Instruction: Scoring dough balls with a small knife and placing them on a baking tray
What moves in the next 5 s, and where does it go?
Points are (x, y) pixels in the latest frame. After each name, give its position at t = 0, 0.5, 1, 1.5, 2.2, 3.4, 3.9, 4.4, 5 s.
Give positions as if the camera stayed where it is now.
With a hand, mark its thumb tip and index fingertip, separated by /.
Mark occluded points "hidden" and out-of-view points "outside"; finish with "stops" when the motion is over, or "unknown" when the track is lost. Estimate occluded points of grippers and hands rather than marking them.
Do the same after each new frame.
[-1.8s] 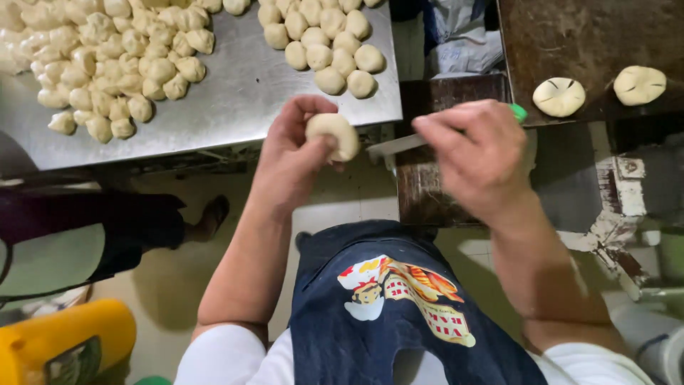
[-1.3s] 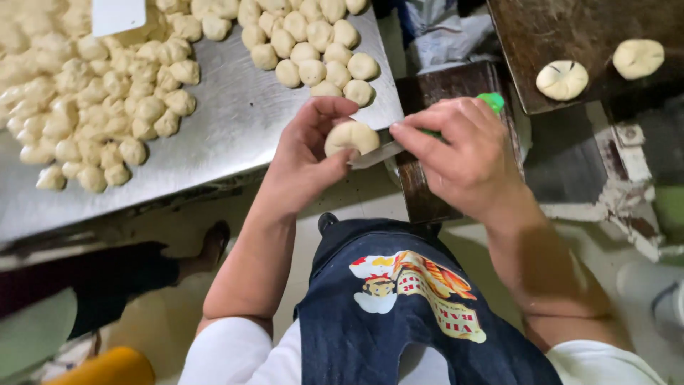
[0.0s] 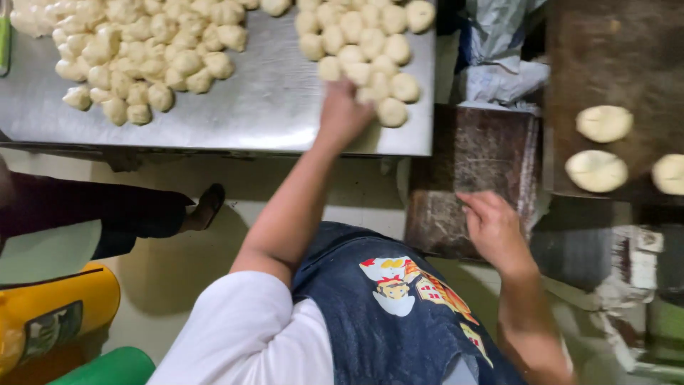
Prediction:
small green-handled knife: (466, 203) (346, 147) (369, 127) (339, 159) (245, 180) (487, 214) (388, 170) (354, 132) (314, 102)
dough ball: (364, 96) (269, 83) (247, 116) (280, 180) (193, 178) outside stops
dough ball: hidden (302, 88) (304, 94) (304, 94) (304, 94) hidden (311, 118) (266, 96) (299, 115)
left hand: (374, 105)/(360, 97) (274, 86)/(277, 75) (264, 121)/(260, 93) (286, 185)/(276, 145) (199, 187)/(208, 149) (321, 75)/(300, 74) (320, 123)/(313, 109) (285, 108)/(266, 82) (299, 126)/(296, 115)
right hand: (464, 208)/(456, 197) (349, 146)/(338, 134) (373, 128)/(351, 122) (352, 149)/(328, 153) (254, 176)/(234, 168) (493, 221)/(485, 210) (393, 174)/(384, 163) (357, 141)/(348, 123) (311, 123)/(313, 111)

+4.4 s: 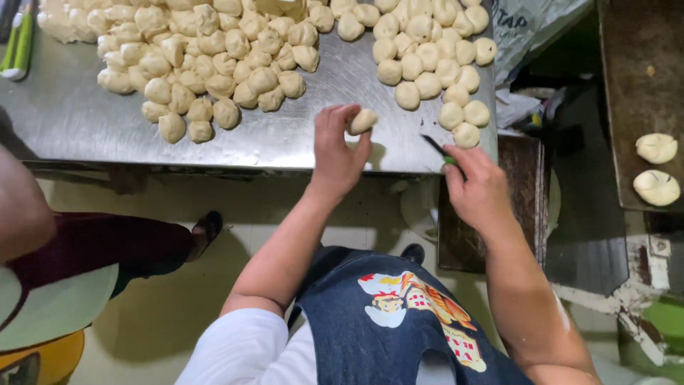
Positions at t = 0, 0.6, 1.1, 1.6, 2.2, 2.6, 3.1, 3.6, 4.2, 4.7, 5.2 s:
small green-handled knife: (446, 156) (376, 127) (386, 153) (492, 195) (474, 218) (496, 212) (434, 245) (529, 286) (571, 209) (599, 252) (601, 265)
dough ball: (362, 121) (367, 139) (362, 146) (386, 156) (399, 152) (408, 169) (334, 248) (512, 343) (550, 268) (646, 176) outside
left hand: (368, 133)/(358, 107) (357, 149)/(350, 138) (362, 151)/(364, 142) (379, 162)/(376, 147) (376, 155)/(369, 137) (397, 161)/(371, 136) (348, 223)/(345, 192) (457, 282)/(448, 239) (474, 230)/(468, 202) (550, 188)/(576, 176) outside
right hand: (447, 165)/(440, 148) (373, 147)/(373, 135) (377, 158)/(376, 147) (472, 171)/(464, 155) (476, 223)/(466, 212) (503, 213)/(497, 204) (442, 243)/(424, 239) (536, 279)/(517, 283) (575, 208)/(562, 205) (607, 266)/(598, 248) (607, 274)/(601, 262)

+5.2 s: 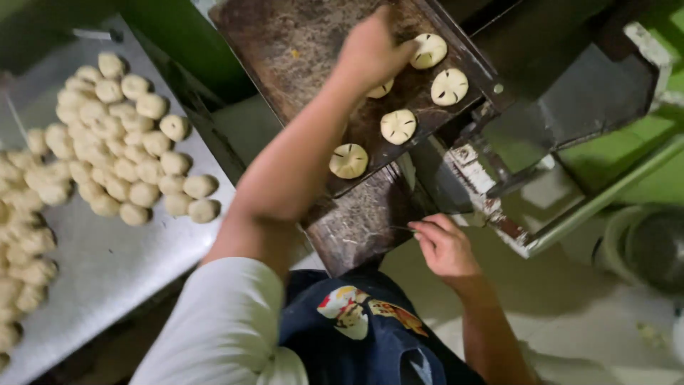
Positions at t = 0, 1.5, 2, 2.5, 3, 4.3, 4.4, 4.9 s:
small green-handled knife: (411, 228) (313, 274) (261, 226) (208, 262) (137, 328) (362, 253) (386, 252) (437, 232)
dough ball: (204, 211) (213, 203) (164, 247) (143, 318) outside (282, 121) (293, 75) (303, 80)
left hand: (414, 47)/(391, 12) (227, 201)/(223, 202) (172, 249)/(170, 238) (154, 310)/(145, 293) (72, 378)/(67, 354) (278, 120)/(269, 101) (289, 80)/(279, 73) (182, 187)/(166, 182)
right hand: (420, 234)/(411, 225) (315, 280)/(313, 269) (269, 230)/(256, 227) (210, 255)/(196, 263) (145, 318)/(122, 333) (376, 258)/(362, 255) (397, 254)/(381, 250) (444, 233)/(443, 234)

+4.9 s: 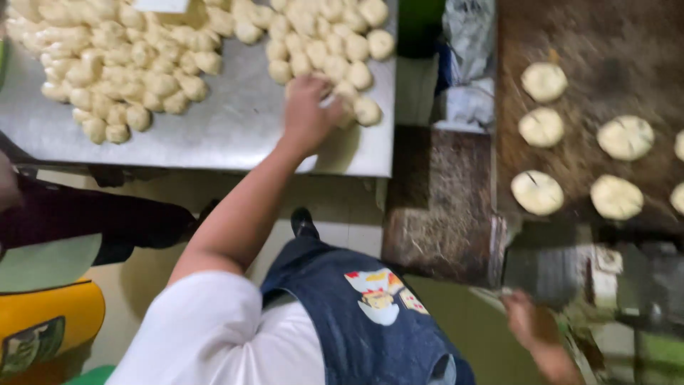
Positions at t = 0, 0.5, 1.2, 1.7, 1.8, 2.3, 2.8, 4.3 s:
small green-handled knife: (497, 296) (357, 199) (380, 166) (323, 186) (300, 192) (206, 197) (311, 185) (429, 218)
dough ball: (300, 99) (302, 101) (299, 130) (286, 170) (268, 177) (157, 190) (204, 191) (546, 42)
left hand: (345, 101)/(334, 87) (306, 111)/(298, 102) (297, 130)/(301, 123) (287, 171)/(286, 152) (271, 178)/(270, 155) (165, 189)/(170, 159) (217, 187)/(223, 164) (551, 42)/(547, 16)
right hand: (505, 303)/(501, 302) (359, 207)/(358, 193) (391, 170)/(381, 159) (329, 185)/(313, 179) (306, 189)/(286, 182) (219, 195)/(196, 192) (317, 182)/(298, 180) (426, 227)/(428, 217)

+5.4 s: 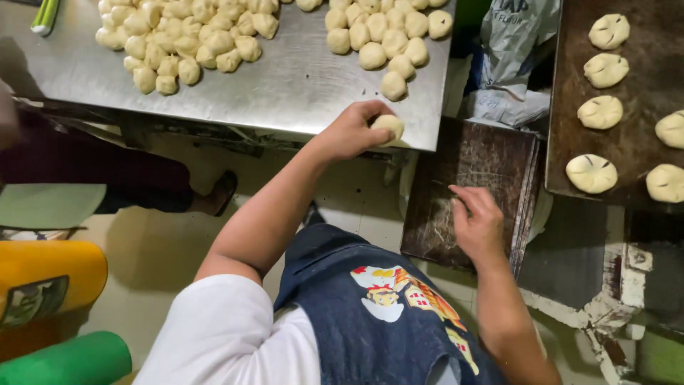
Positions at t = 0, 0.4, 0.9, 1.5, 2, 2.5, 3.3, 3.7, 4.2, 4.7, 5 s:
small green-handled knife: (449, 187) (396, 160) (306, 123) (412, 161) (401, 161) (273, 179) (362, 170) (426, 163) (363, 153) (324, 122) (478, 215)
dough ball: (387, 128) (343, 120) (291, 103) (359, 142) (344, 143) (255, 157) (281, 152) (335, 163) (319, 149) (277, 118) (386, 130)
left hand: (391, 133)/(395, 115) (342, 117)/(346, 105) (287, 106)/(303, 108) (357, 145)/(358, 138) (345, 145)/(343, 137) (258, 162)/(266, 146) (283, 159)/(292, 134) (337, 169)/(345, 139) (317, 156)/(324, 121) (270, 126)/(288, 103) (381, 129)/(409, 116)
right hand: (456, 201)/(451, 189) (405, 170)/(400, 157) (319, 129)/(309, 120) (424, 167)/(416, 157) (411, 164)/(403, 154) (294, 179)/(275, 170) (384, 175)/(364, 161) (433, 161)/(417, 158) (376, 143)/(354, 143) (343, 127)/(321, 117) (480, 220)/(474, 207)

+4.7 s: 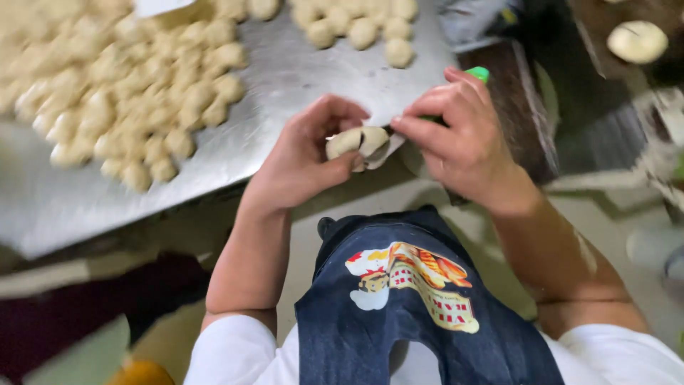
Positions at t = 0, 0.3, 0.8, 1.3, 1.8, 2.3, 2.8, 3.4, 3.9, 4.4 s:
small green-handled knife: (411, 124) (540, 136) (530, 177) (521, 154) (474, 113) (412, 98) (339, 77) (368, 84) (368, 84) (363, 94)
dough ball: (358, 145) (443, 102) outside outside outside outside hidden hidden hidden hidden
dough ball: hidden hidden hidden hidden hidden (253, 21) (303, 122) (319, 123) (304, 116) (306, 124)
left hand: (350, 157)/(362, 124) (436, 103)/(458, 77) outside outside outside (261, 41)/(244, 6) (321, 137)/(292, 115) (315, 128)/(313, 124) (313, 160)/(304, 117) (307, 137)/(298, 117)
right hand: (427, 120)/(401, 121) (544, 140)/(532, 131) (529, 181)/(520, 175) (518, 156)/(512, 147) (475, 116)/(481, 105) (414, 105)/(408, 85) (350, 86)/(340, 82) (323, 127)/(321, 121) (329, 135)/(313, 124) (375, 109)/(368, 96)

